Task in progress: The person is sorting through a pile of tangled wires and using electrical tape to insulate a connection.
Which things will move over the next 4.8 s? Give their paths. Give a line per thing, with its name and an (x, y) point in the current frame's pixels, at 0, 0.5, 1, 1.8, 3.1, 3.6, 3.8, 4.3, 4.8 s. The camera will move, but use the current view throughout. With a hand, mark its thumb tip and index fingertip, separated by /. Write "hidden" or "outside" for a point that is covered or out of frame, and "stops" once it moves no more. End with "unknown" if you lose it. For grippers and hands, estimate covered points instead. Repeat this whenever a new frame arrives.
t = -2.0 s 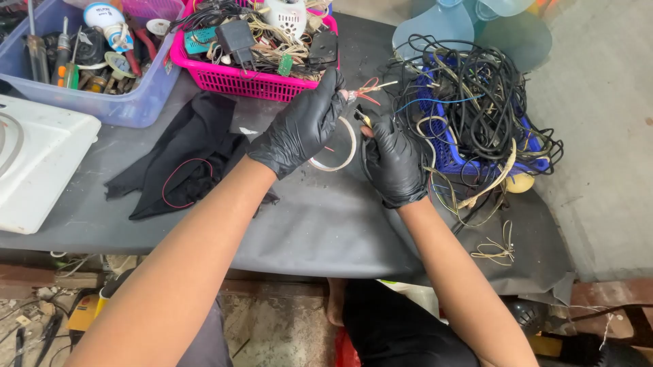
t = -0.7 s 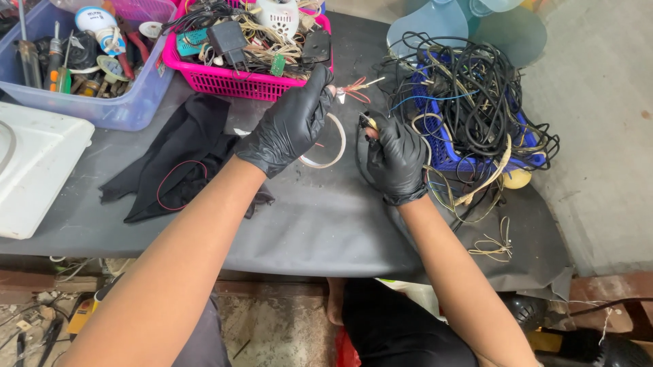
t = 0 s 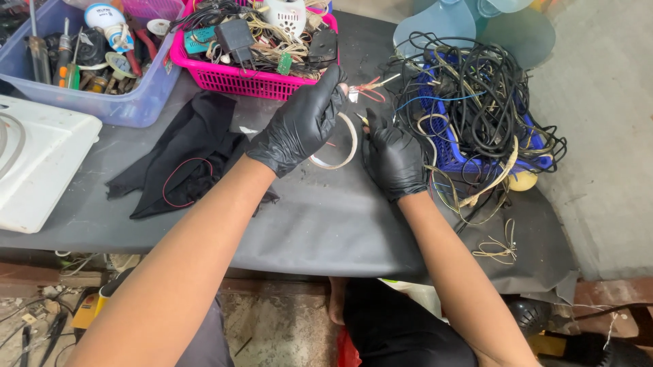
small red and white wire bundle: (365, 89) (358, 88) (357, 89) (352, 89) (352, 91) (330, 85) (328, 85) (315, 93) (311, 110)
yellow utility knife: (364, 120) (364, 136) (371, 135) (378, 117) (404, 169) (404, 169) hidden hidden hidden
left hand: (331, 108)/(343, 71) (323, 109)/(337, 70) (329, 101)/(336, 83) (326, 97)/(333, 71) (329, 102)/(336, 74) (305, 103)/(306, 75) (299, 96)/(309, 73) (304, 99)/(325, 69) (289, 107)/(300, 103)
right hand: (369, 132)/(368, 109) (369, 127)/(370, 123) (371, 143)/(374, 133) (373, 117)/(378, 106) (322, 137)/(323, 142) (339, 145)/(342, 152) (356, 118)/(368, 120) (326, 101)/(317, 83) (319, 114)/(314, 97)

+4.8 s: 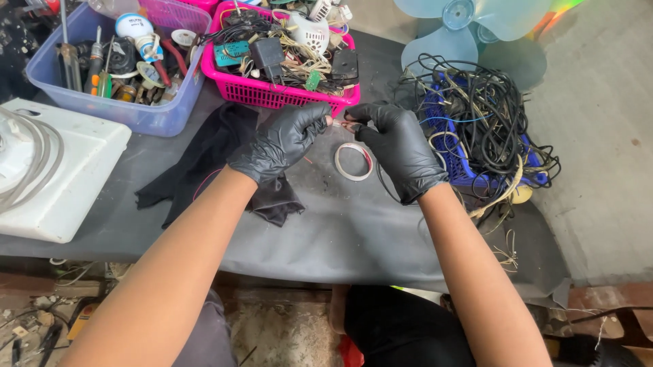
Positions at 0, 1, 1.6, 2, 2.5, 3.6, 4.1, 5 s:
small red and white wire bundle: (344, 124) (327, 126) (344, 126) (353, 127) (353, 129) (341, 129) (351, 134) (347, 130)
left hand: (323, 121)/(333, 118) (318, 127)/(323, 127) (337, 128)/(339, 126) (348, 134)/(351, 131) (341, 129)/(337, 136) (342, 139)/(352, 100) (349, 134)/(348, 136) (345, 133)/(347, 129)
right hand: (351, 128)/(347, 113) (331, 131)/(326, 115) (342, 129)/(342, 117) (350, 128)/(352, 121) (343, 134)/(349, 114) (354, 139)/(350, 126) (354, 131)/(352, 131) (361, 134)/(355, 133)

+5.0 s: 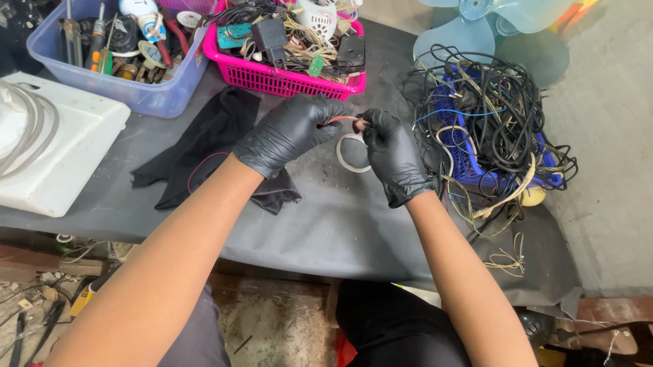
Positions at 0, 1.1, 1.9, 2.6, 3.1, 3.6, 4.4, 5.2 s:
small red and white wire bundle: (346, 119) (347, 51) hidden hidden hidden hidden hidden hidden
tangle of black cables: (493, 119) (493, 119) (493, 119) (493, 119) (493, 119) (482, 88) (480, 98) (479, 105)
left hand: (342, 121)/(345, 118) (306, 81)/(297, 7) (316, 90)/(311, 41) (335, 101)/(340, 40) (395, 127)/(407, 74) (452, 156)/(482, 97) (489, 117)/(475, 104) (466, 147)/(474, 137)
right hand: (361, 125)/(355, 124) (362, 69)/(358, 75) (338, 68)/(337, 53) (341, 83)/(349, 48) (388, 115)/(407, 67) (470, 135)/(500, 107) (477, 124)/(490, 106) (496, 146)/(518, 126)

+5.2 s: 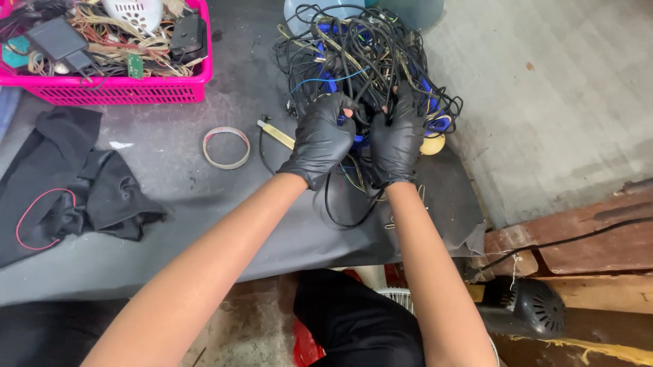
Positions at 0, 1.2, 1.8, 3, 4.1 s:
left hand: (351, 119)/(355, 106) (392, 136)/(401, 102) (387, 135)/(376, 87) (376, 135)/(361, 98) (378, 140)/(366, 94)
right hand: (384, 109)/(397, 84) (435, 111)/(442, 101) (395, 85)/(377, 63) (391, 67)/(393, 65) (451, 54)/(455, 46)

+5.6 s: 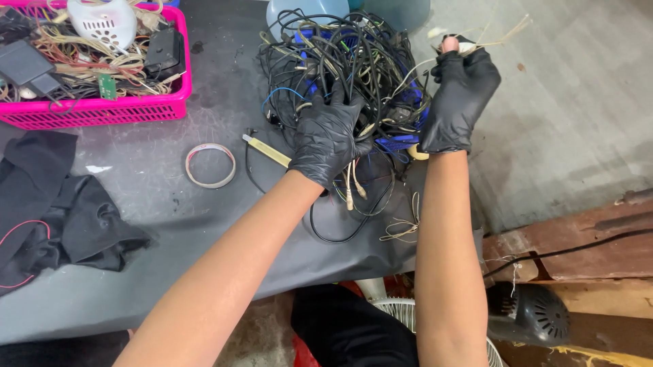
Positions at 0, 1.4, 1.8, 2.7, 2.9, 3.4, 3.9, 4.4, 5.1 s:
cream wire bundle with white connectors: (469, 47) (344, 78) (336, 45) (344, 57) (352, 66) (348, 77) (344, 49) (357, 76) (357, 83)
tangle of black cables: (342, 76) (351, 65) stops
left hand: (370, 149)/(357, 100) (380, 127)/(363, 59) (359, 53)/(358, 56) (345, 52)/(350, 60) (364, 68)/(362, 65) (363, 85)/(357, 86) (347, 44)/(349, 58) (372, 75)/(366, 96) (374, 73)/(372, 67)
right hand: (452, 37)/(447, 49) (337, 96)/(330, 90) (387, 64)/(374, 48) (421, 57)/(418, 51) (388, 52)/(390, 45) (376, 92)/(377, 64) (404, 73)/(395, 65) (365, 66)/(373, 58) (366, 102)/(368, 92)

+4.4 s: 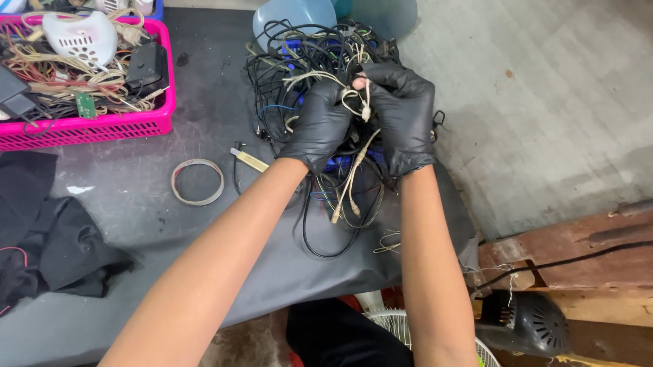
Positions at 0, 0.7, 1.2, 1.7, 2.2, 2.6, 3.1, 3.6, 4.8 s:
cream wire bundle with white connectors: (345, 90) (345, 95) (364, 88) (371, 106) (365, 105) (372, 104) (374, 118) (382, 104) (283, 61)
left hand: (359, 88)/(354, 109) (362, 85)/(360, 79) (384, 102)/(382, 81) (371, 132)/(372, 118) (366, 119)/(370, 101) (373, 126)/(377, 99) (372, 141)/(365, 122) (377, 144)/(368, 114) (307, 63)/(304, 48)
right hand: (353, 80)/(360, 72) (356, 113)/(357, 103) (371, 82)/(373, 74) (378, 105)/(386, 97) (372, 121)/(374, 116) (387, 97)/(388, 102) (374, 101)/(373, 97) (431, 53)/(422, 48) (313, 98)/(318, 77)

